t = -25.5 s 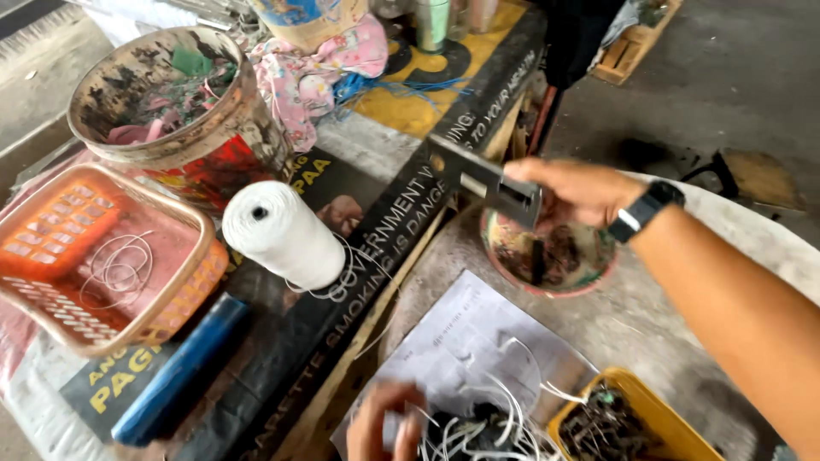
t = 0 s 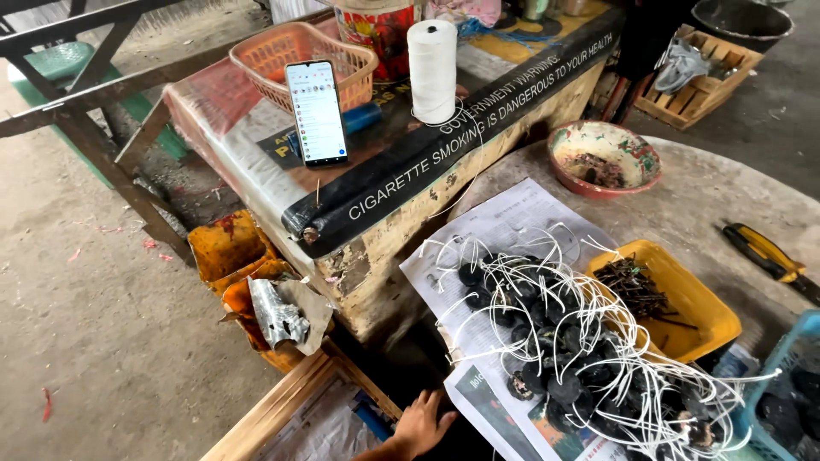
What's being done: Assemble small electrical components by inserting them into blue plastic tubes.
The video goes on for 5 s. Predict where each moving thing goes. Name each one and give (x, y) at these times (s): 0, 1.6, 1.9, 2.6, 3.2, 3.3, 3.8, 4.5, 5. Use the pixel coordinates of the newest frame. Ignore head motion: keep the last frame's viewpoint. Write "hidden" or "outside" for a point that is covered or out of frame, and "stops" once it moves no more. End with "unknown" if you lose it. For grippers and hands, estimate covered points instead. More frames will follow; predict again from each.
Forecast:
black round disc with white strings: hidden hidden hidden hidden hidden hidden hidden (726, 411) (774, 357)

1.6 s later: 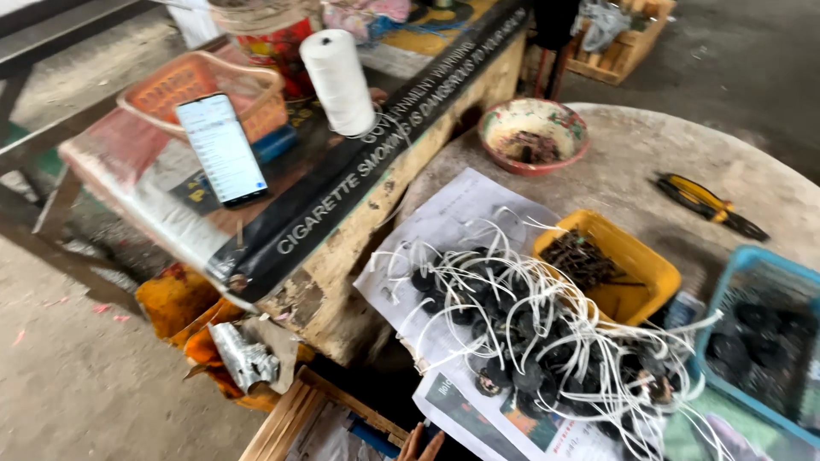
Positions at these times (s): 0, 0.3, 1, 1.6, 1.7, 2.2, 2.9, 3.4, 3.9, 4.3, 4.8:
black round disc with white strings: hidden hidden hidden hidden hidden hidden (678, 353) (699, 301) outside outside outside

